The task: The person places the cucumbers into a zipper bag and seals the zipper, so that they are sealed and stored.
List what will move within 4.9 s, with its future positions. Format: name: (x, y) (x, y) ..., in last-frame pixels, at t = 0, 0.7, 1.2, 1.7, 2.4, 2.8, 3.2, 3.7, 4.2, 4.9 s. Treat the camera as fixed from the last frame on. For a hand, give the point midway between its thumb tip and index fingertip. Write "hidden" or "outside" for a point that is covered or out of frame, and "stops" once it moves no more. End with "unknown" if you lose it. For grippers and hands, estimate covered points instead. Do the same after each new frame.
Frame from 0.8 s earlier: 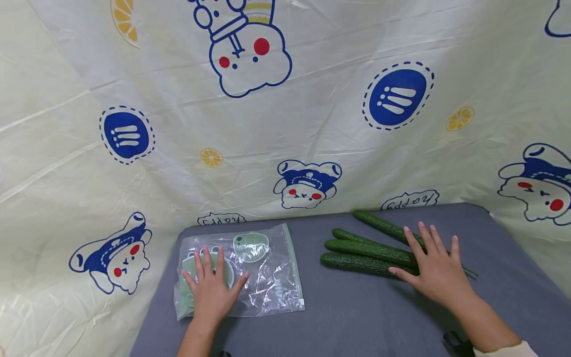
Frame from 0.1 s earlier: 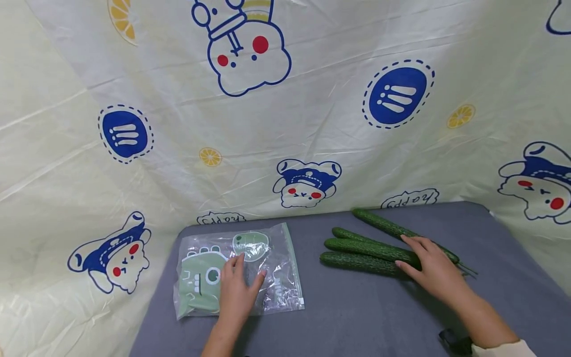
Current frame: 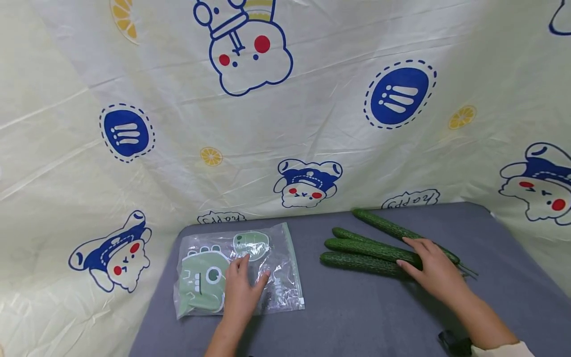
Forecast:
clear zipper bag with green dinosaur print: (239, 273) (239, 273) (239, 273) (238, 273) (234, 275) (238, 278) (238, 279) (240, 280) (243, 280) (249, 286)
green cucumber: (378, 252) (378, 252) (378, 252) (378, 251) (378, 249) (371, 250) (362, 255) (350, 267) (338, 271) (320, 279)
long thick green cucumber: (385, 267) (385, 267) (385, 267) (385, 267) (385, 267) (388, 277) stops
left hand: (269, 261) (299, 273) (308, 279) (305, 282) (297, 274) (296, 277) (297, 271) (300, 271) (306, 271) (316, 276)
right hand: (407, 249) (406, 254) (406, 254) (407, 255) (410, 254) (405, 255) (397, 259) (385, 268) (373, 272) (352, 279)

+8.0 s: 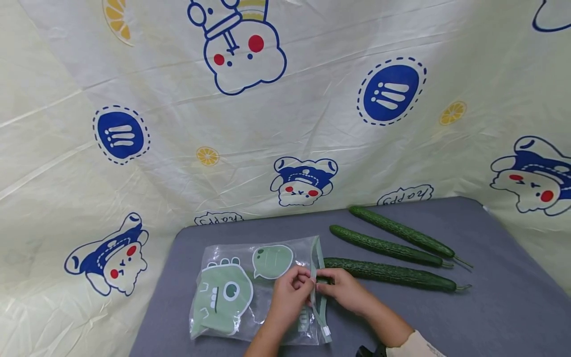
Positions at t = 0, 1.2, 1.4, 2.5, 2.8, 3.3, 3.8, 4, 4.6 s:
green cucumber: (282, 289) (270, 290) (269, 291) (264, 295) (259, 295) stops
left hand: (324, 277) (320, 275) (318, 274) (317, 274) stops
right hand: (320, 277) (313, 290) (311, 288) (317, 286) (323, 276) (339, 263) (363, 258) (371, 257) (400, 251)

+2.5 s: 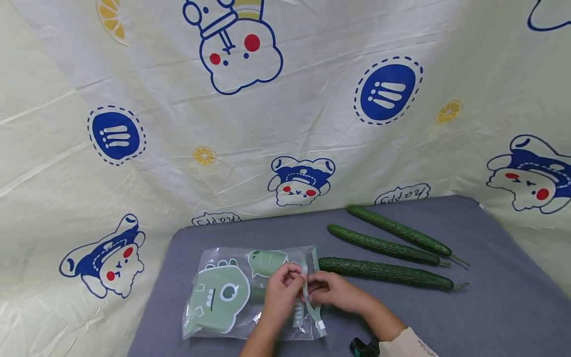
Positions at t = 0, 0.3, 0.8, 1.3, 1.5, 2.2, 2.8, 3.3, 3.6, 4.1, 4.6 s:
right hand: (315, 286) (321, 275) (337, 263) (361, 257) (369, 256) (398, 250) (411, 254) (418, 261) (418, 269) (418, 278) (417, 279)

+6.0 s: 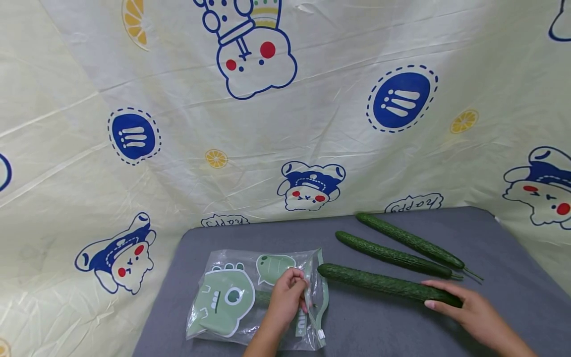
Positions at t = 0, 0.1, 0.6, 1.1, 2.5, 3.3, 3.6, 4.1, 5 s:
long thick green cucumber: (392, 286) (389, 286) (371, 290) (346, 291) (307, 289) (295, 288) (300, 290) (305, 290) (294, 284)
right hand: (429, 287) (427, 287) (409, 289) (387, 287) (353, 285) (342, 285) (347, 288) (356, 289) (345, 281)

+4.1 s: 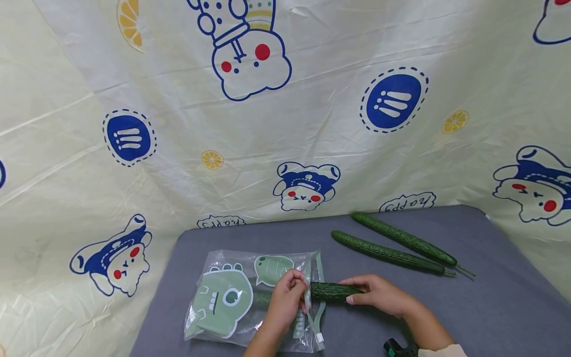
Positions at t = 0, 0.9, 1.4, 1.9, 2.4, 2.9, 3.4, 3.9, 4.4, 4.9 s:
long thick green cucumber: (302, 290) (291, 283) (280, 281) (271, 279) (268, 280) (268, 278) (263, 277) (257, 279) (254, 282) (253, 283)
right hand: (351, 287) (340, 279) (331, 278) (321, 277) (319, 279) (320, 278) (316, 276) (309, 275) (310, 282) (310, 285)

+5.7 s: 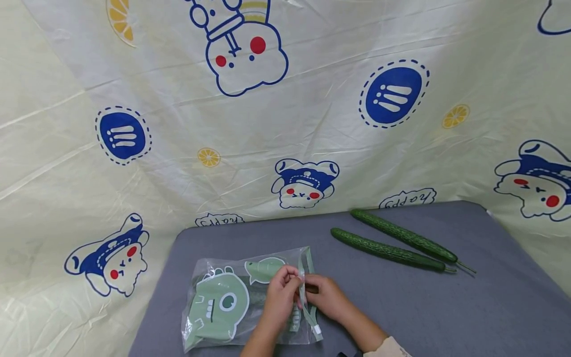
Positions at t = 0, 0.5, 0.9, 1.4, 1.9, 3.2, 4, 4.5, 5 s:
right hand: (307, 284) (315, 272) (326, 263) (340, 250) (367, 238) (408, 248) (415, 252) (415, 254) (412, 261)

